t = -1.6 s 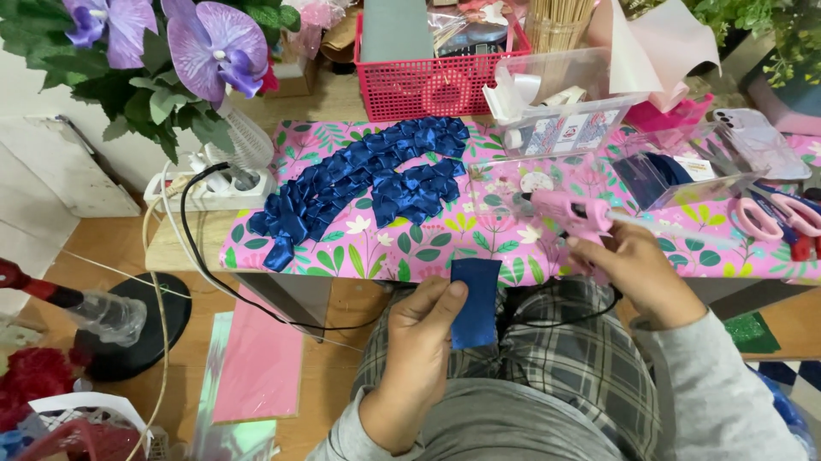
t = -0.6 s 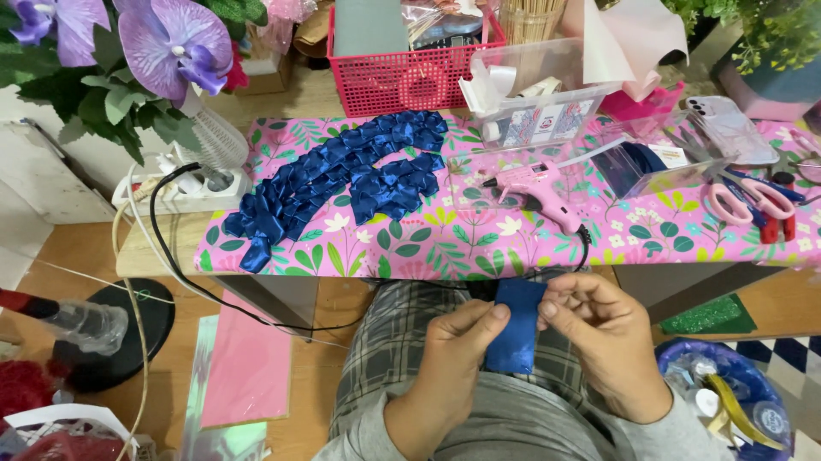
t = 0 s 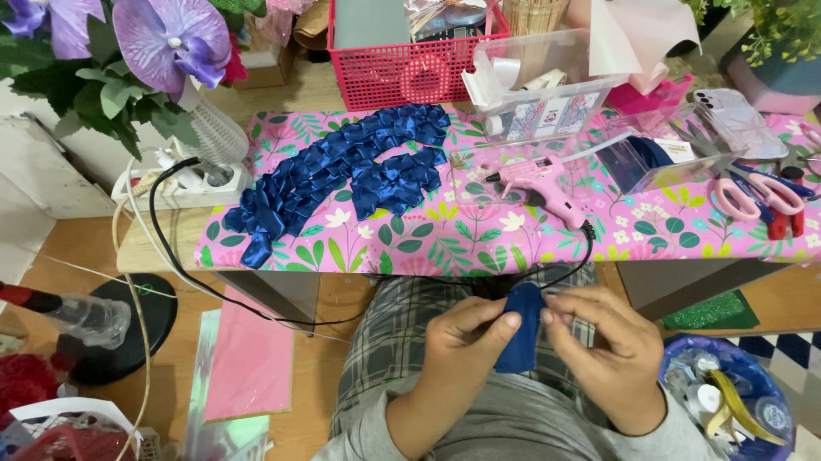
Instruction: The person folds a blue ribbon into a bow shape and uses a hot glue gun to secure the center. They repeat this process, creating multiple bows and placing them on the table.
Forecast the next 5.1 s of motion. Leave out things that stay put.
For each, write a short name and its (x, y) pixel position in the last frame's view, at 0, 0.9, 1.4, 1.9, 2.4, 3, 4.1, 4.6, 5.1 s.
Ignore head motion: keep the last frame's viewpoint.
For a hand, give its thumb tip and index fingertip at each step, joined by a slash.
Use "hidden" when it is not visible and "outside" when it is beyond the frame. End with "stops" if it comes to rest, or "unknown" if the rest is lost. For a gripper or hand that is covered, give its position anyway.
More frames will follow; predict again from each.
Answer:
blue satin ribbon piece: (520, 328) (523, 330) (535, 347) (526, 346) (546, 334) (539, 346) (538, 336) (534, 331) (522, 311)
left hand: (516, 320)/(519, 303) (521, 326)/(527, 312) (532, 339)/(537, 327) (530, 340)/(535, 323) (533, 341)/(538, 329) (535, 342)/(529, 346) (531, 334)/(522, 340) (524, 328)/(516, 338) (510, 311)/(511, 326)
right hand: (546, 313)/(551, 303) (560, 321)/(551, 301) (553, 323)/(544, 312) (559, 327)/(536, 314) (544, 339)/(538, 313) (582, 350)/(543, 285) (546, 357)/(523, 334) (581, 343)/(523, 329) (543, 353)/(522, 328)

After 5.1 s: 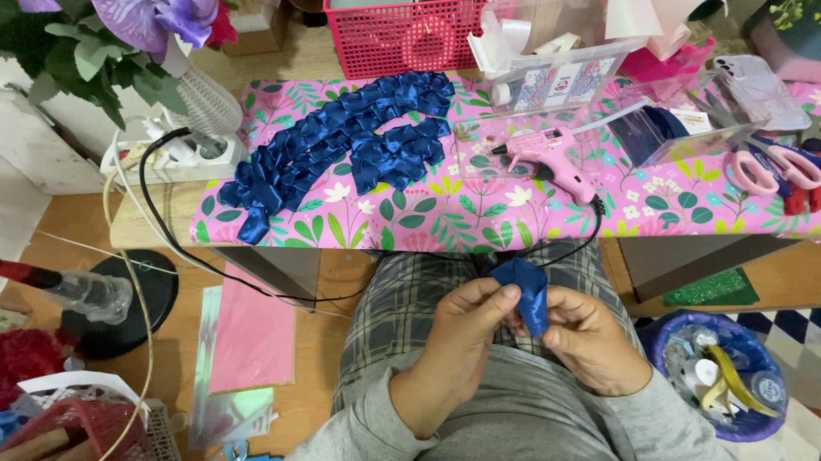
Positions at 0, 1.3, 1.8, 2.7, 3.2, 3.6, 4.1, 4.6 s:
blue satin ribbon piece: (527, 292) (544, 296) (548, 299) hidden hidden hidden hidden hidden
blue satin ribbon piece: hidden hidden hidden hidden hidden hidden (575, 181) (459, 265)
left hand: (515, 291)/(516, 307) (526, 298)/(535, 309) (532, 300)/(539, 283) (367, 162)/(358, 141) (407, 232)/(395, 207) (445, 269)/(442, 246) (491, 270)/(486, 237) (452, 255)/(438, 269)
right hand: (548, 335)/(526, 308) (596, 334)/(534, 291) (557, 304)/(570, 325) (689, 218)/(644, 196) (652, 118)/(664, 110) (648, 127)/(666, 102) (585, 192)/(593, 168) (536, 176)/(560, 153)

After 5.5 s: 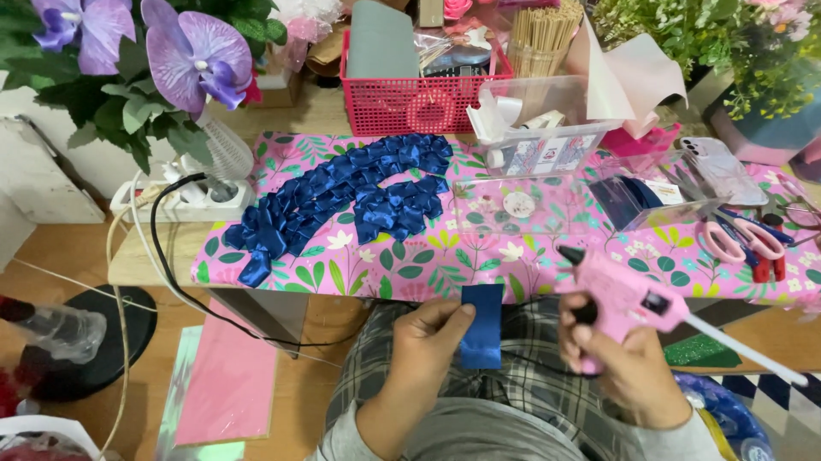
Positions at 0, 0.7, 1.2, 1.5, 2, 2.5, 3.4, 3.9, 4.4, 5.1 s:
pink hot glue gun: (623, 297) (574, 371) (577, 364) (591, 365) (587, 359) (597, 380) (531, 383) (536, 386) (532, 381) (544, 378)
blue satin ribbon piece: (480, 327) (505, 351) (506, 352) (497, 345) (500, 350) (477, 302) (481, 306) (478, 309) (472, 306) (468, 308)
left hand: (470, 310)/(460, 331) (499, 335)/(503, 334) (498, 335)/(501, 337) (485, 324)/(483, 337) (488, 329)/(489, 343) (462, 287)/(455, 313) (469, 295)/(458, 325) (464, 296)/(461, 315) (460, 296)/(460, 314) (456, 296)/(458, 308)
right hand: (576, 333)/(567, 309) (521, 381)/(550, 388) (527, 378)/(556, 384) (538, 376)/(563, 382) (537, 369)/(542, 327) (539, 386)/(560, 378) (497, 399)/(492, 372) (499, 402)/(494, 371) (500, 400)/(493, 367) (510, 393)/(510, 358)

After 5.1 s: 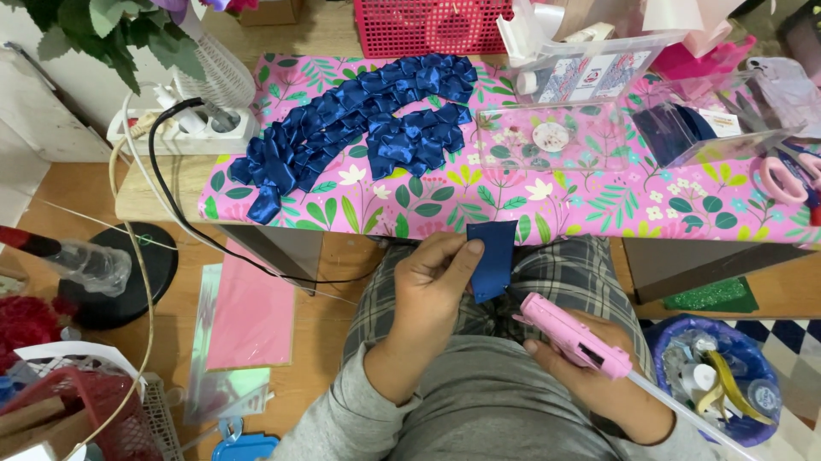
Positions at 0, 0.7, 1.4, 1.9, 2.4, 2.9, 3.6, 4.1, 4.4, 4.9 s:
pink hot glue gun: (572, 336) (603, 215) (571, 141) stops
blue satin ribbon piece: (491, 260) (478, 256) (521, 279) (540, 293) (535, 299) (529, 297) (552, 310) (539, 312) (535, 314) (557, 304)
left hand: (478, 246)/(480, 259) (464, 242)/(462, 261) (508, 261)/(493, 289) (531, 284)/(537, 267) (535, 288)/(537, 272) (534, 289)/(539, 275) (548, 309)/(553, 296) (542, 305)/(550, 287) (542, 305)/(550, 288) (547, 314)/(554, 297)
right hand: (530, 346)/(532, 311) (587, 246)/(603, 227) (585, 250)/(573, 216) (567, 279)/(573, 263) (558, 286)/(551, 269) (556, 294)/(545, 271) (573, 291)/(567, 279) (578, 292)/(560, 280) (577, 295)/(553, 285) (568, 310)/(557, 284)

